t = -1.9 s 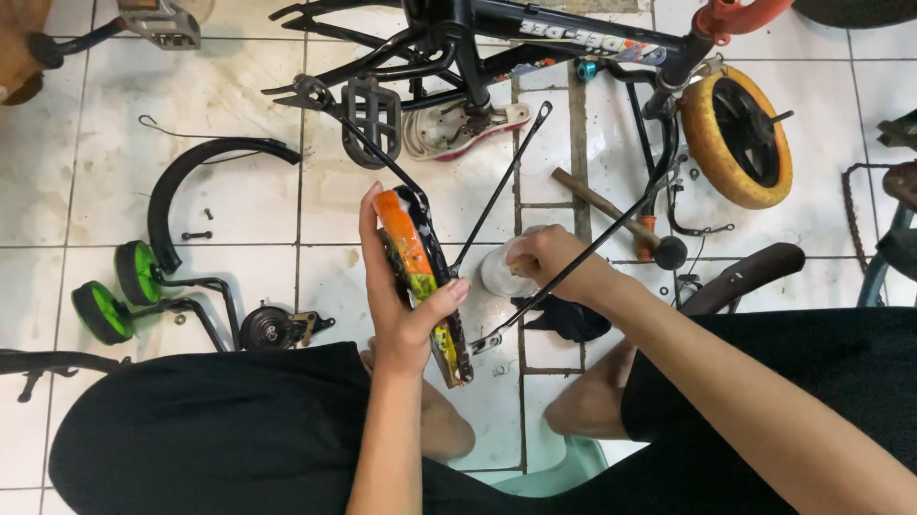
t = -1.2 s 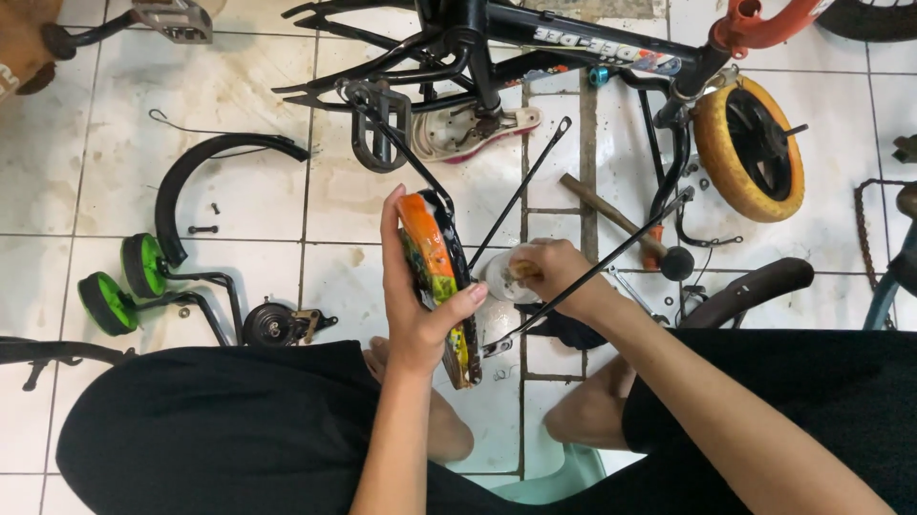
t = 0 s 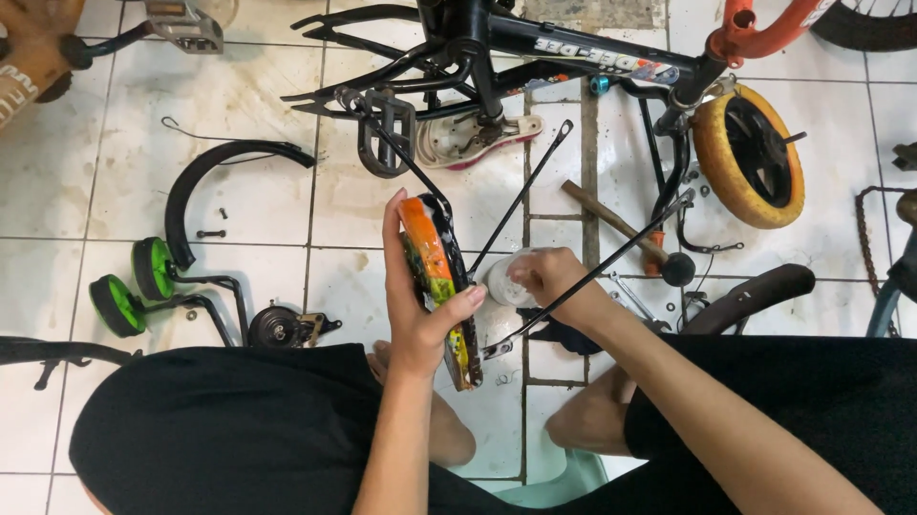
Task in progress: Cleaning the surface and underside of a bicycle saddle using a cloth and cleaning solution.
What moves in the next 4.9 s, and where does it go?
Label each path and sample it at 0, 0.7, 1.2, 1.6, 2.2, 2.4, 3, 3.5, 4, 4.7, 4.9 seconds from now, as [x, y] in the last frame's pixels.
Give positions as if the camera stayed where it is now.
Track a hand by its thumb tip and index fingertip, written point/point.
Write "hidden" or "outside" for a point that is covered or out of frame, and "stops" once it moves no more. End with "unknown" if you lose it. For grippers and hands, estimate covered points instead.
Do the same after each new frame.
colorful bicycle saddle with metal struts: [440, 290] [439, 292] [437, 293] [442, 298] [461, 297] [461, 301] [472, 313] [473, 324] [485, 329] [535, 351] [523, 342]
left hand: [477, 286]/[392, 190] [473, 292]/[392, 196] [464, 282]/[386, 191] [475, 293]/[413, 201] [497, 304]/[426, 190] [492, 310]/[437, 204] [450, 296]/[491, 250] [432, 273]/[478, 233] [447, 266]/[501, 241] [474, 283]/[561, 264] [480, 281]/[552, 265]
right hand: [518, 278]/[512, 276] [529, 286]/[523, 276] [519, 282]/[517, 265] [494, 275]/[495, 265] [531, 264]/[517, 269] [605, 180]/[601, 171] [651, 168]/[648, 147] [624, 198]/[618, 192] [633, 243]/[624, 234] [692, 192]/[703, 183] [613, 257]/[627, 230]

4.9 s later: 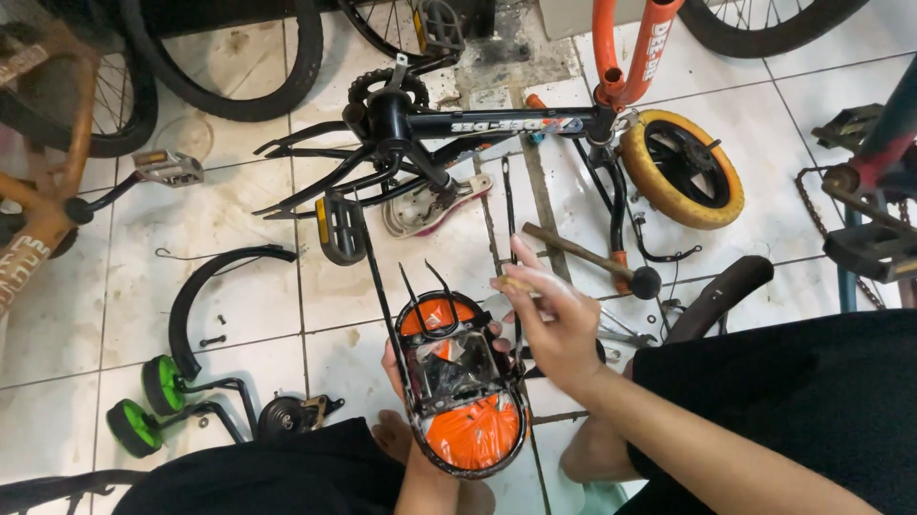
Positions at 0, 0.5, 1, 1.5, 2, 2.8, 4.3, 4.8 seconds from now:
colorful bicycle saddle with metal struts: [458, 382] [485, 356] [469, 338] [454, 349] [445, 346] [447, 349] [459, 339] [467, 335]
small yellow sponge: hidden hidden [515, 264] [528, 246] [545, 220] [557, 215] [527, 282] [522, 281]
left hand: [412, 335]/[474, 309] [432, 328]/[456, 319] [454, 325]/[437, 312] [449, 337]/[422, 313] [441, 335]/[417, 312] [442, 336]/[423, 313] [443, 327]/[433, 313] [453, 325]/[442, 311]
right hand: [507, 294]/[507, 271] [565, 243]/[564, 224] [524, 254]/[505, 256] [547, 226]/[521, 231] [566, 193]/[539, 200] [577, 191]/[548, 194] [571, 277]/[567, 288] [540, 302]/[519, 289]

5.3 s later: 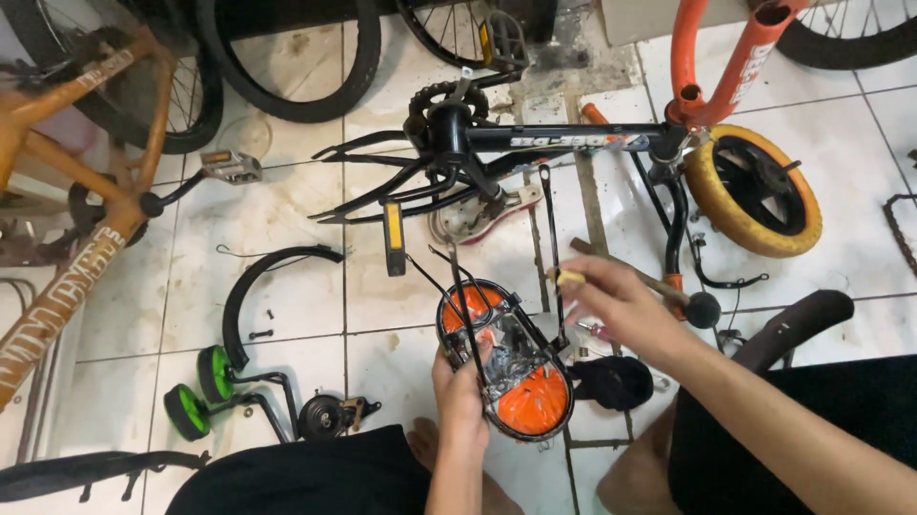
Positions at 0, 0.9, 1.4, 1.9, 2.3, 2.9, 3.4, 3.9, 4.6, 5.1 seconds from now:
colorful bicycle saddle with metal struts: [504, 359] [510, 366] [497, 361] [519, 366] [513, 359] [522, 352] [519, 355] [527, 363] [555, 416] [535, 409]
small yellow sponge: [569, 278] [571, 300] [557, 325] [594, 281] [596, 297] hidden hidden [572, 344] [597, 337] [577, 333]
left hand: [486, 348]/[476, 332] [493, 355]/[485, 335] [480, 347]/[470, 333] [488, 341]/[493, 331] [465, 333]/[469, 328] [498, 335]/[496, 330] [494, 337]/[492, 329] [478, 336]/[490, 334] [525, 372]/[534, 389] [521, 368]/[534, 349]
right hand: [571, 287]/[554, 272] [585, 286]/[566, 307] [566, 318]/[550, 338] [607, 270]/[578, 285] [604, 287]/[597, 325] [548, 361]/[540, 361] [544, 378]/[533, 375] [584, 339]/[569, 332] [580, 346]/[574, 340] [576, 335]/[565, 332]

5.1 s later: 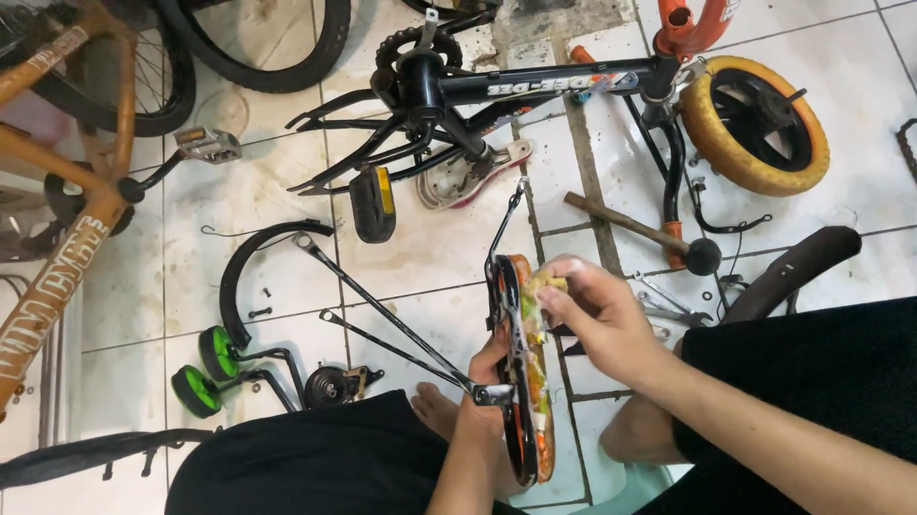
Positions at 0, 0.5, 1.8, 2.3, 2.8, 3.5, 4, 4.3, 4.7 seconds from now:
colorful bicycle saddle with metal struts: [523, 369] [484, 376] [413, 395] [441, 365] [440, 338] [435, 299] [447, 297] [446, 294] [462, 291]
small yellow sponge: [545, 288] [522, 287] [457, 273] [447, 229] [461, 196] [435, 379] [497, 287] [517, 295] [527, 290]
dark cloth: [576, 348] [576, 348] [576, 348] [576, 348] [576, 348] [576, 348] [576, 348] [576, 348] [574, 327]
left hand: [507, 329]/[521, 309] [514, 320]/[513, 337] [469, 359]/[492, 350] [477, 376]/[508, 368] [392, 355]/[408, 324] [419, 324]/[399, 334] [428, 315]/[412, 324] [431, 310]/[411, 325] [449, 304]/[425, 320]
right hand: [547, 290]/[536, 288] [522, 277]/[513, 272] [465, 254]/[453, 255] [456, 204]/[443, 199] [471, 184]/[456, 172] [439, 379]/[444, 374] [501, 289]/[513, 287] [535, 293]/[533, 294] [585, 357]/[597, 315]

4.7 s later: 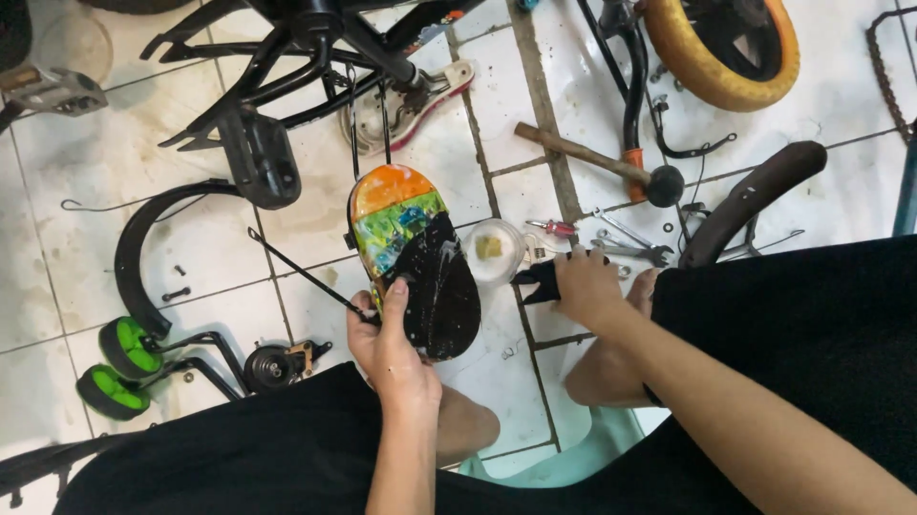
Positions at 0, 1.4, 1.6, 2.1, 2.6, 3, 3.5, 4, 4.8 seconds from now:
dark cloth: [545, 282] [575, 192] [574, 201] [583, 162] [573, 195] [434, 386] [429, 359] [499, 324] [524, 344]
left hand: [399, 278]/[374, 300] [382, 299]/[370, 305] [380, 300]/[370, 299] [380, 296]/[374, 297] [386, 287]/[376, 293] [383, 301]/[386, 285] [391, 302]/[384, 306] [388, 307]/[377, 312] [372, 308]/[373, 304]
right hand: [557, 308]/[566, 263] [592, 145]/[617, 133] [584, 150]/[609, 140] [605, 123]/[603, 93] [553, 146]/[545, 127] [471, 285]/[450, 267] [481, 247]/[468, 235] [443, 386]/[426, 367] [455, 369]/[438, 360]

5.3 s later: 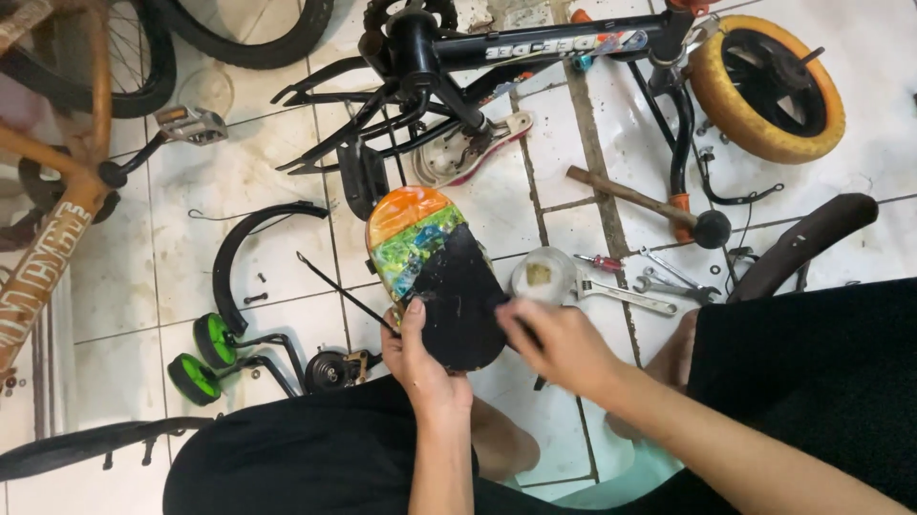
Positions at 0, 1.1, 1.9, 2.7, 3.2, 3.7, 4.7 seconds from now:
colorful bicycle saddle with metal struts: [437, 279] [476, 287] [487, 290] [485, 295] [470, 294] [474, 291] [498, 299]
dark cloth: [527, 336] [545, 313] [539, 312] [550, 294] [558, 328] [537, 357] [535, 315]
left hand: [413, 296]/[404, 304] [392, 318]/[422, 303] [400, 317]/[427, 299] [391, 323]/[421, 306] [382, 321]/[406, 312] [385, 320]/[417, 303] [411, 316]/[445, 311]
right hand: [509, 322]/[503, 322] [467, 356]/[465, 344] [478, 331]/[486, 325] [534, 271]/[539, 266] [496, 369]/[494, 359] [495, 346]/[495, 340] [498, 337]/[504, 325]

